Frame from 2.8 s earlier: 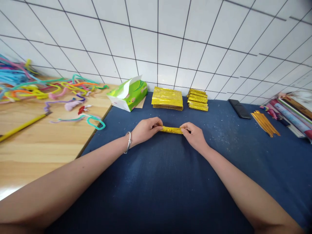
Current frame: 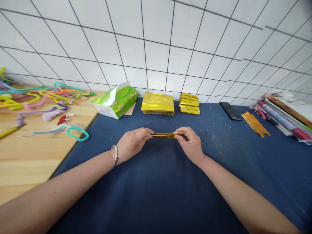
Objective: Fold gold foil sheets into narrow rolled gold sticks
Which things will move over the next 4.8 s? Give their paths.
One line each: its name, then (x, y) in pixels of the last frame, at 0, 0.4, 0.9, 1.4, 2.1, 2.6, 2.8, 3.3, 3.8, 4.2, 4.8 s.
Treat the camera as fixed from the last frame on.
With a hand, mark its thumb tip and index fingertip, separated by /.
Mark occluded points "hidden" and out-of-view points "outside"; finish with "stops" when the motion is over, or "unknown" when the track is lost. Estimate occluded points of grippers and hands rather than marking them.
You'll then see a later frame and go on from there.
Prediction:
left hand: (149, 138)/(151, 138) (150, 135)/(149, 131) (150, 134)/(148, 136) (151, 135)/(151, 131) (145, 137)/(151, 136) (145, 145)/(148, 145) (147, 147)/(149, 147) (158, 154)/(160, 141) (158, 159)/(161, 140) (155, 153)/(156, 139) (155, 152)/(159, 137)
right hand: (178, 135)/(177, 132) (180, 133)/(177, 133) (179, 134)/(176, 134) (178, 135)/(173, 133) (174, 140)/(168, 139) (172, 148)/(167, 146) (170, 150)/(166, 147) (165, 153)/(165, 146) (160, 155)/(155, 138) (167, 153)/(163, 139) (158, 155)/(159, 138)

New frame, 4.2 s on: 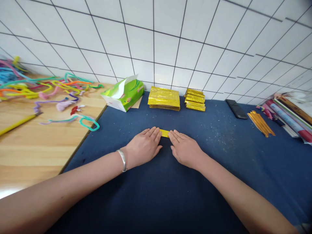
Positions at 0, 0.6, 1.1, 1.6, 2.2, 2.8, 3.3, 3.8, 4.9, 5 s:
left hand: (161, 146)/(162, 133) (162, 145)/(165, 132) (154, 143)/(163, 132) (154, 144)/(163, 132) (161, 150)/(168, 134) (153, 142)/(164, 134) (158, 141)/(165, 130) (152, 135)/(160, 130) (157, 131)/(157, 130) (158, 131)/(156, 130)
right hand: (172, 147)/(169, 134) (164, 148)/(165, 132) (172, 149)/(173, 134) (167, 156)/(172, 134) (163, 151)/(166, 132) (168, 151)/(168, 134) (171, 144)/(167, 132) (177, 142)/(171, 132) (177, 137)/(174, 135) (176, 135)/(174, 135)

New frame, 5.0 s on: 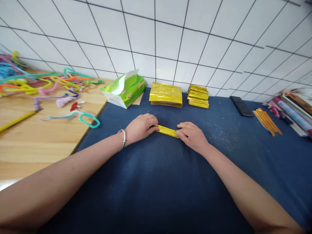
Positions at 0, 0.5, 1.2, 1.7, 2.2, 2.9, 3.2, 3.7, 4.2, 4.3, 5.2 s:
left hand: (160, 128)/(158, 127) (157, 132)/(168, 132) (147, 129)/(161, 131) (146, 129)/(155, 131) (150, 133)/(157, 131) (158, 130)/(160, 128) (156, 131)/(160, 128) (155, 129)/(160, 127) (156, 124)/(159, 120) (156, 122)/(159, 117) (156, 131)/(158, 130)
right hand: (178, 133)/(177, 133) (178, 137)/(165, 131) (186, 139)/(172, 135) (187, 140)/(178, 137) (186, 140)/(178, 136) (179, 136)/(176, 134) (181, 137)/(176, 134) (182, 136)/(178, 130) (181, 137)/(177, 134) stops

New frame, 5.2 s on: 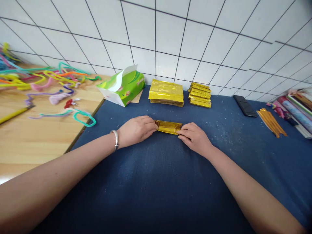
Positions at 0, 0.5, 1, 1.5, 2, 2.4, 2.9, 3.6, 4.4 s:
left hand: (155, 131)/(157, 129) (156, 128)/(156, 128) (157, 126)/(154, 128) (157, 127)/(153, 129) (156, 127)/(154, 127) (160, 134)/(166, 132) (156, 137)/(161, 134) stops
right hand: (181, 136)/(177, 133) (181, 130)/(180, 133) (180, 129)/(181, 133) (180, 129)/(183, 133) (181, 129)/(184, 132) (180, 131)/(176, 130) (181, 136)/(173, 130) (190, 135)/(179, 133) (193, 137)/(179, 134)

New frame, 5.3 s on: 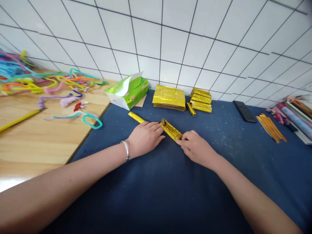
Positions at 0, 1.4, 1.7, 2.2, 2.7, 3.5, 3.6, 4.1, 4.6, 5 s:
gold foil strip: (172, 131) (172, 142) (169, 140) stops
left hand: (164, 136)/(165, 129) (169, 141)/(177, 136) (166, 137)/(169, 136) (156, 144)/(160, 143) (158, 149)/(158, 147) (158, 143)/(159, 143) stops
right hand: (183, 146)/(175, 144) (184, 137)/(177, 130) (181, 143)/(174, 137) (181, 142)/(176, 134) (183, 143)/(179, 141) (182, 139)/(181, 143) (182, 139)/(181, 143) (182, 139)/(183, 143) (181, 138)/(185, 143) (182, 139)/(184, 140)

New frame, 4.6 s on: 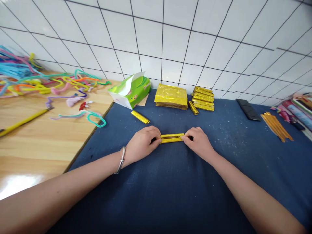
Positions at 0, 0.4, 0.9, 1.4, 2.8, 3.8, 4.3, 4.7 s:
gold foil strip: (172, 138) (172, 138) (170, 138) (170, 136) (189, 129) (186, 130) (184, 128) (182, 126)
left hand: (159, 139)/(161, 141) (160, 139)/(162, 140) (160, 144)/(163, 143) (160, 136)/(161, 138) (186, 132)/(183, 134) (184, 132)/(180, 131) (180, 128)/(177, 129) (145, 122)/(151, 118)
right hand: (183, 137)/(187, 141) (184, 137)/(186, 138) (184, 141)/(180, 139) (182, 134)/(181, 138) (192, 133)/(191, 134) (189, 133)/(189, 134) (191, 132)/(191, 131) (191, 132)/(193, 132)

